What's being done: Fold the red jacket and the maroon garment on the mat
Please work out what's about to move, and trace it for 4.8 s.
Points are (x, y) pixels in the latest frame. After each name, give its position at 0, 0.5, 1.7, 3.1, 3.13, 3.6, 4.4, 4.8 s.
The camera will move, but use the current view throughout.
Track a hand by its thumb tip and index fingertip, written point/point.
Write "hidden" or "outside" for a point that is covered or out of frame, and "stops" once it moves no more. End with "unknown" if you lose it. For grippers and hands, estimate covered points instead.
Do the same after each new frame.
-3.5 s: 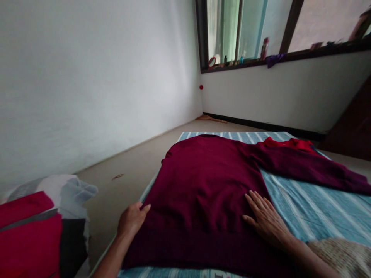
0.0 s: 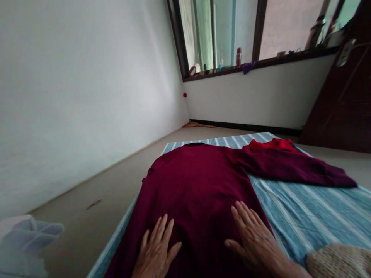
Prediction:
maroon long-sleeved garment: (198, 202) (198, 192) (201, 182) (204, 186) (204, 186) (203, 186) (202, 181) (202, 179)
right hand: (227, 240)/(231, 210) (219, 201)/(226, 186) (218, 199)/(224, 185) unknown

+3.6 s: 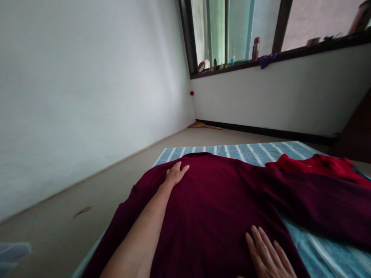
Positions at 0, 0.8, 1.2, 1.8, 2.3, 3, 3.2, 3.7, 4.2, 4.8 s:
maroon long-sleeved garment: (208, 216) (206, 212) (207, 211) (207, 214) (209, 214) (209, 225) (210, 229) (210, 232) (212, 237) (212, 248)
left hand: (187, 168)/(181, 163) (177, 171)/(170, 167) (183, 176)/(174, 170) (195, 199)/(186, 185) (197, 209)/(188, 193) (205, 214)/(194, 196) (222, 246)/(210, 217) (236, 266)/(221, 230) outside/(235, 244) outside/(243, 254)

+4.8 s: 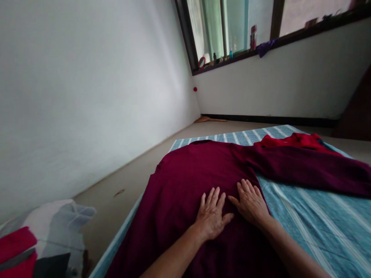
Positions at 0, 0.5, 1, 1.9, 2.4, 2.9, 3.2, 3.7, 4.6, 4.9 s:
left hand: (233, 214)/(226, 193) (225, 206)/(227, 198) (221, 202)/(225, 200) (222, 199)/(225, 199) (222, 198)/(225, 195) (224, 198)/(224, 194) (225, 198)/(223, 193) (224, 198)/(222, 193) (225, 196)/(221, 184) (224, 195)/(221, 184)

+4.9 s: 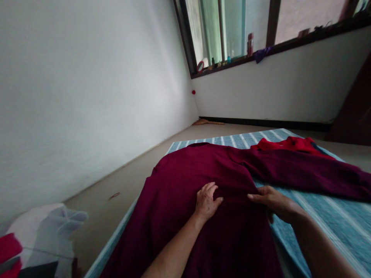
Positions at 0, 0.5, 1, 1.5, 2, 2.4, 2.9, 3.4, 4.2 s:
left hand: (221, 199)/(218, 187) (221, 199)/(218, 187) (221, 199)/(218, 188) (223, 199)/(218, 185) (236, 196)/(230, 182) (243, 199)/(235, 184) (244, 199)/(235, 184) unknown
right hand: (246, 197)/(254, 207) (249, 191)/(255, 203) (253, 218)/(256, 225) (260, 219)/(267, 225) (258, 205)/(261, 215) (262, 204)/(263, 212) (257, 207)/(256, 202) (259, 207)/(257, 202) (258, 217)/(256, 200)

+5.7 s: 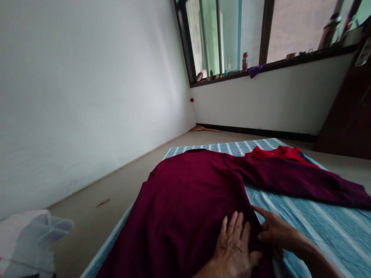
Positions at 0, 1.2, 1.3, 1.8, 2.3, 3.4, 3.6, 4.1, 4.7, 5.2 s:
left hand: (266, 256)/(252, 223) (269, 271)/(253, 231) unknown
right hand: (260, 239)/(251, 208) (261, 240)/(253, 212) (260, 240)/(253, 212) (258, 237)/(254, 212) (256, 231)/(254, 209) (244, 223)/(240, 215) (239, 224)/(237, 226) (240, 224)/(241, 230) (215, 243)/(208, 227) (211, 256)/(212, 222)

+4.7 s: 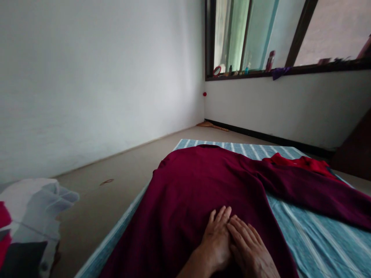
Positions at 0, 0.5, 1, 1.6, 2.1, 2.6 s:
left hand: (240, 241)/(239, 217) (224, 218)/(228, 209) stops
right hand: (233, 245)/(225, 226) (224, 256)/(228, 222) stops

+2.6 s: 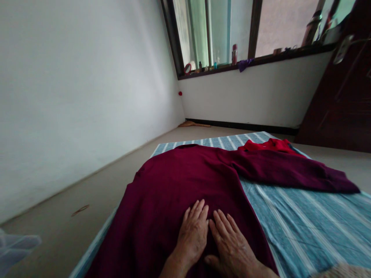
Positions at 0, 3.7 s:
right hand: (206, 261)/(208, 224) (221, 231)/(226, 206)

